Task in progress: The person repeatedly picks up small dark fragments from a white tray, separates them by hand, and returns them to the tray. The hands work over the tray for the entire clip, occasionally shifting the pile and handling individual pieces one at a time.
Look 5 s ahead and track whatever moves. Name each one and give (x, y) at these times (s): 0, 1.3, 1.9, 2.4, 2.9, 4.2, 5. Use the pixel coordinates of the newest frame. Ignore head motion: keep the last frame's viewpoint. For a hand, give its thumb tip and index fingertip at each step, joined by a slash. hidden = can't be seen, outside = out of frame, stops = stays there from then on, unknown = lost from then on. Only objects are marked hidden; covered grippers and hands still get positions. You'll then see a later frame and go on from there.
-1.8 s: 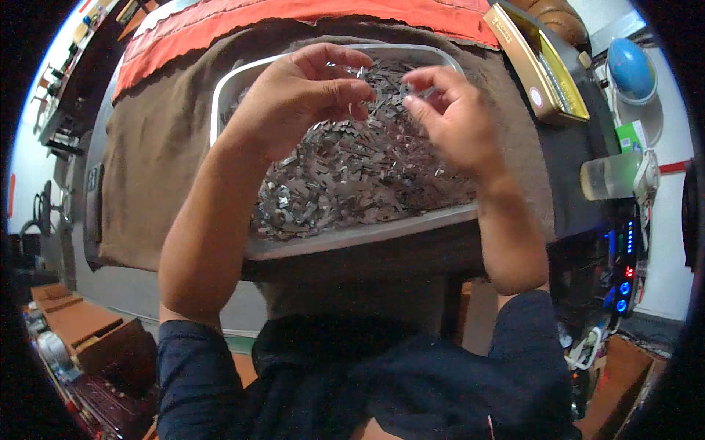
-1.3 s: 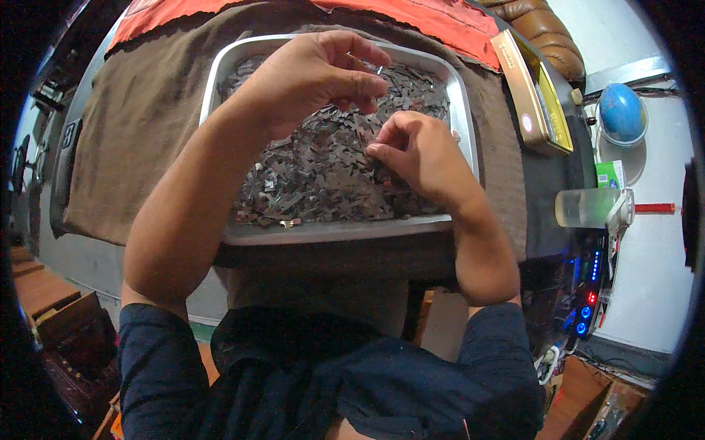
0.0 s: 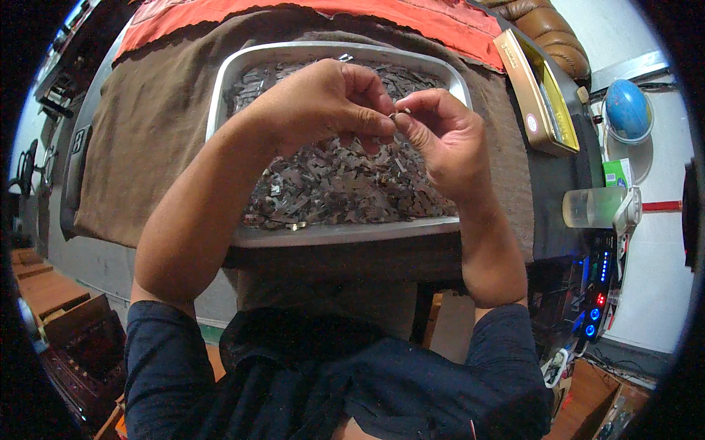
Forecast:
stack of small metal plates: (391, 117) (374, 78) stops
left hand: (392, 129)/(388, 120) (380, 92)/(383, 74) (385, 89)/(384, 72) (381, 87)/(382, 70) (384, 89)/(386, 72) (381, 92)/(381, 73) (381, 92)/(381, 76)
right hand: (395, 118)/(397, 108) (414, 117)/(420, 112) (403, 178)/(399, 156) (401, 166)/(403, 155) (380, 200)/(380, 173) (356, 214)/(355, 181) (351, 217)/(359, 192)

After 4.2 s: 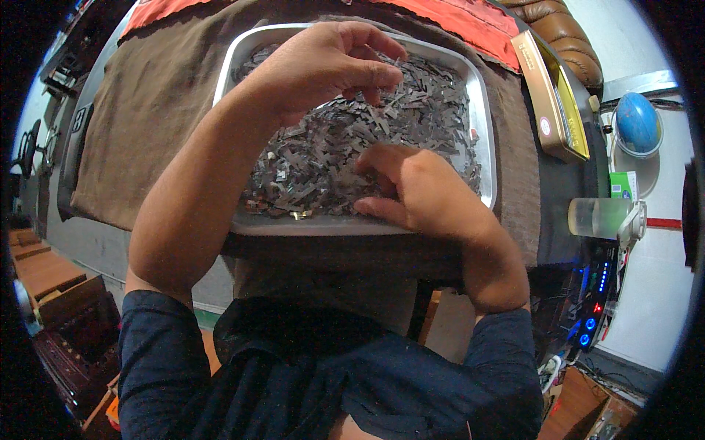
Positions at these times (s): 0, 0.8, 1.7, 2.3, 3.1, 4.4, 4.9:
stack of small metal plates: (397, 64) (395, 65) (397, 79) (399, 90) (404, 90) (400, 99) (419, 109)
left hand: (400, 80)/(400, 61) (400, 80)/(400, 64) (401, 94)/(405, 72) (392, 107)/(401, 82) (407, 103)/(408, 83) (394, 116)/(410, 71) (414, 109)/(410, 110)
right hand: (365, 205)/(365, 171) (359, 208)/(369, 183) (411, 116)/(404, 112) (402, 126)/(396, 110) (433, 95)/(432, 101) (414, 110)/(414, 90) (438, 104)/(428, 99)

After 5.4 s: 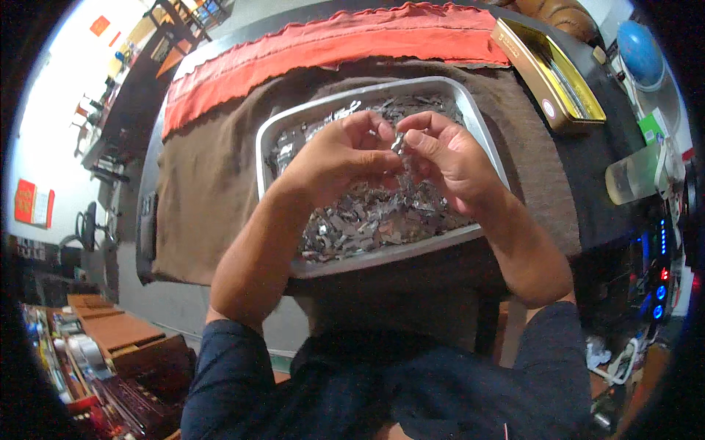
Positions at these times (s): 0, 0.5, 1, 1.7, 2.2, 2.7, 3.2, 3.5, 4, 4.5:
stack of small metal plates: (398, 143) (382, 128) (395, 136) (398, 141) (391, 131) (395, 143) (401, 153) (435, 123) (404, 146) (347, 105)
left hand: (397, 155)/(391, 135) (383, 133)/(384, 113) (394, 146)/(393, 127) (396, 152)/(396, 140) (385, 138)/(393, 133) (387, 147)/(395, 149) (399, 165)/(401, 155) (348, 129)/(360, 137) (397, 162)/(393, 142) (353, 115)/(343, 99)
right hand: (412, 131)/(401, 127) (425, 124)/(415, 120) (403, 143)/(407, 138) (398, 143)/(404, 152) (397, 170)/(399, 130) (396, 174)/(392, 128) (393, 179)/(396, 132) (420, 145)/(436, 110) (392, 172)/(399, 126) (394, 185)/(398, 168)

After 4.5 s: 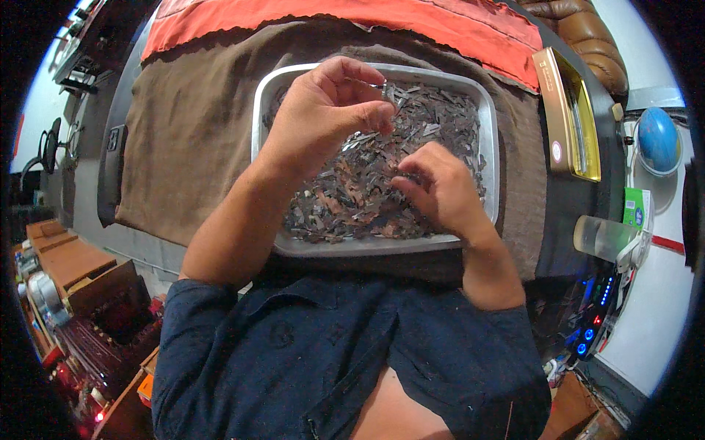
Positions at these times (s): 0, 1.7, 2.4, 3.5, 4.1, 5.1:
stack of small metal plates: (384, 93) (408, 151) (413, 152) (370, 81) (373, 79) (391, 105)
left hand: (388, 109)/(381, 83) (405, 167)/(406, 144) (410, 165)/(405, 145) (369, 89)/(371, 70) (371, 88)/(371, 71) (392, 121)/(392, 99)
right hand: (397, 180)/(406, 164) (415, 155)/(415, 156) (429, 151)/(428, 149) (415, 164)/(420, 155) (394, 205)/(389, 189) (409, 167)/(410, 169)

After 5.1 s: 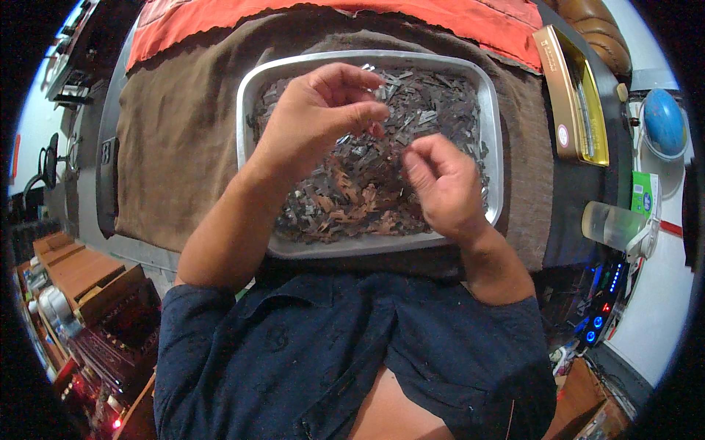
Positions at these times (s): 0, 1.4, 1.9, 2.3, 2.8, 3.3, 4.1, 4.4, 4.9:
stack of small metal plates: (380, 95) (407, 151) (407, 152) (407, 149) (407, 155) (403, 180) (392, 113) (388, 111) (364, 99)
left hand: (381, 112)/(381, 87) (406, 167)/(406, 140) (402, 167)/(404, 146) (406, 162)/(403, 143) (403, 163)/(393, 144) (407, 196)/(397, 166) (396, 129)/(395, 104) (388, 125)/(390, 103) (366, 112)/(364, 90)
right hand: (404, 160)/(405, 161) (422, 147)/(419, 141) (418, 148)/(416, 142) (417, 154)/(418, 125) (394, 185)/(406, 138) (439, 148)/(433, 163) (455, 100)/(461, 86) (453, 102)/(453, 88) (458, 88)/(457, 93)

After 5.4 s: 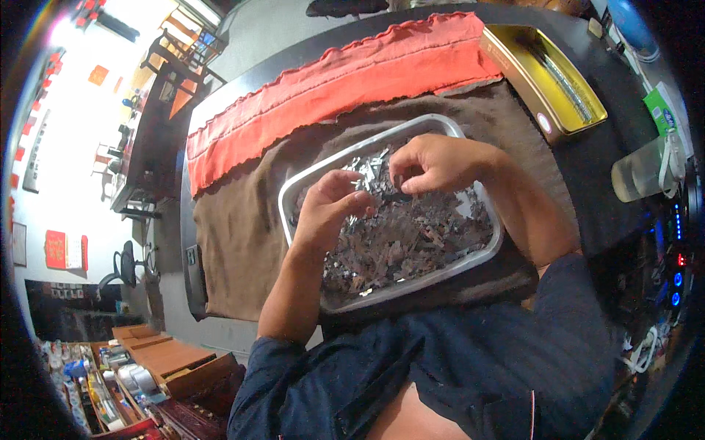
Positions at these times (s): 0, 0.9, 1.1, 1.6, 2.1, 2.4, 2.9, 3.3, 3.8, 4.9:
left hand: (364, 194)/(361, 178) (368, 193)/(357, 179) (367, 192)/(354, 178) (370, 192)/(362, 177) (367, 187)/(364, 175) (371, 190)/(371, 179) (370, 193)/(369, 185) (372, 189)/(368, 178) (386, 198)/(364, 189) (367, 187)/(357, 185)
right hand: (407, 192)/(403, 188) (386, 178)/(389, 176) (383, 174)/(388, 178) (376, 170)/(377, 172) (378, 176)/(374, 169) (379, 177)/(375, 169) (374, 181)/(361, 161) (375, 176)/(372, 170) (374, 189)/(381, 187) (380, 200)/(369, 169)

